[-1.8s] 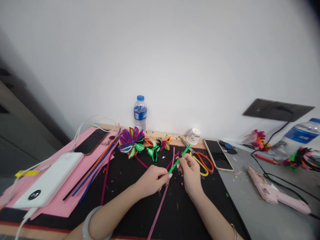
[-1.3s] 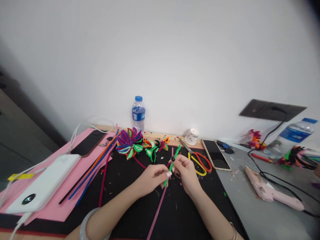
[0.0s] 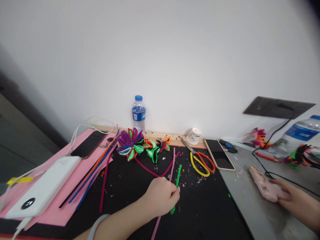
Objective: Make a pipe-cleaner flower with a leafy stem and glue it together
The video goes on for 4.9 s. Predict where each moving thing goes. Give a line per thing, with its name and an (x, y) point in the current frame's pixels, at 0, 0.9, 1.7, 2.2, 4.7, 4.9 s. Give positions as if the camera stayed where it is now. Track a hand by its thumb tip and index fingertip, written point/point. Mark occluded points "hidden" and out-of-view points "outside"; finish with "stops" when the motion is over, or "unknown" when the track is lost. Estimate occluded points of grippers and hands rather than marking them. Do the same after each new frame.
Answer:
green and black pipe-cleaner leaf: (155, 156) (156, 154) (162, 166) stops
left hand: (177, 188)/(172, 202) (155, 159)/(155, 151) (162, 159)/(162, 165) (162, 160)/(161, 167) (164, 160)/(163, 164) (165, 160)/(162, 164)

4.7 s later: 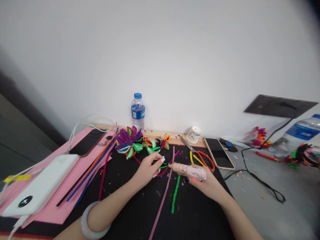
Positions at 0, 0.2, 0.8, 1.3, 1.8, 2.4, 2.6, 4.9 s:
pink hot glue gun: (190, 171) (192, 170) (195, 166) (194, 167) (194, 167) (195, 167) (194, 167) (260, 173)
green and black pipe-cleaner leaf: (162, 165) (162, 165) (162, 163) (163, 165) (163, 165) (163, 164) (163, 164) (167, 171)
left hand: (164, 159)/(162, 162) (164, 159)/(162, 163) (164, 162)/(162, 161) (162, 165)/(162, 168) (162, 165)/(162, 168) (162, 163)/(161, 167) (162, 164)/(162, 168) (169, 168)/(173, 166)

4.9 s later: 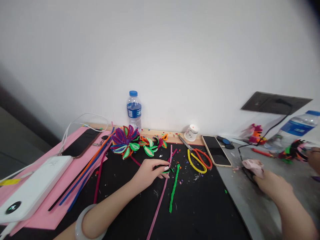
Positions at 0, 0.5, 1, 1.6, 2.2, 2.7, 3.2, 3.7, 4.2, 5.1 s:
green twisted pipe-cleaner stem: (174, 188) (174, 188) (178, 184) (173, 174) stops
green and black pipe-cleaner leaf: (164, 170) (162, 166) (159, 162) (161, 166) (160, 166) (160, 167) (159, 167) (159, 167) (160, 168) (161, 171)
left hand: (167, 167)/(170, 165) (166, 164)/(164, 163) (164, 161)/(161, 159) (170, 168)/(166, 168) (169, 167)/(165, 167) (168, 168)/(167, 166) (168, 168)/(166, 167) (168, 168)/(166, 166) (168, 168)/(167, 166) (170, 170)/(171, 169)
right hand: (255, 175)/(259, 175) (198, 176)/(198, 181) (180, 180)/(180, 180) (174, 176)/(176, 175) (173, 177)/(174, 177) (172, 178)/(174, 180) stops

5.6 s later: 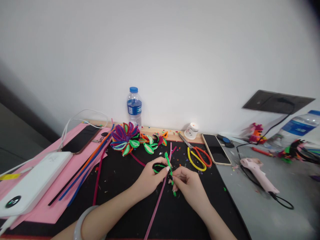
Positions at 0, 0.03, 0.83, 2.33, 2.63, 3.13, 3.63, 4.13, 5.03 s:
right hand: (172, 176)/(173, 180) (172, 176)/(173, 180) (172, 175)/(174, 180) (176, 173)/(178, 164) (180, 172)/(176, 166) (177, 172)/(174, 173) (184, 166)/(182, 166) (189, 163)/(184, 160) (194, 165)/(187, 169)

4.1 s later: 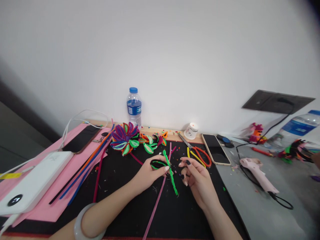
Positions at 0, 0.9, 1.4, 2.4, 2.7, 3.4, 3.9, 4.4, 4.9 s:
right hand: (188, 163)/(183, 159) (193, 165)/(186, 168) (201, 159)/(183, 164) (176, 171)/(177, 175) (173, 179)/(175, 183) (174, 179)/(175, 183) (173, 174)/(173, 177) stops

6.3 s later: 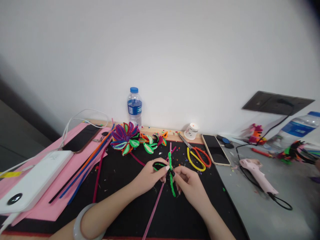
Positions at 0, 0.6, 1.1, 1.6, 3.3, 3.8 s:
green and black pipe-cleaner leaf: (160, 166) (160, 166) (160, 165) (165, 163) stops
green and white pipe-cleaner leaf: (149, 149) (149, 149) (149, 149) (149, 149) (156, 158) (157, 160)
left hand: (170, 168)/(171, 169) (170, 168)/(169, 169) (170, 167)/(169, 166) (159, 155)/(161, 148) (159, 154)/(158, 151) (162, 157)/(162, 157)
right hand: (174, 174)/(174, 179) (173, 174)/(172, 178) (174, 177)/(175, 183) (177, 174)/(179, 181) (261, 172)/(267, 169) unknown

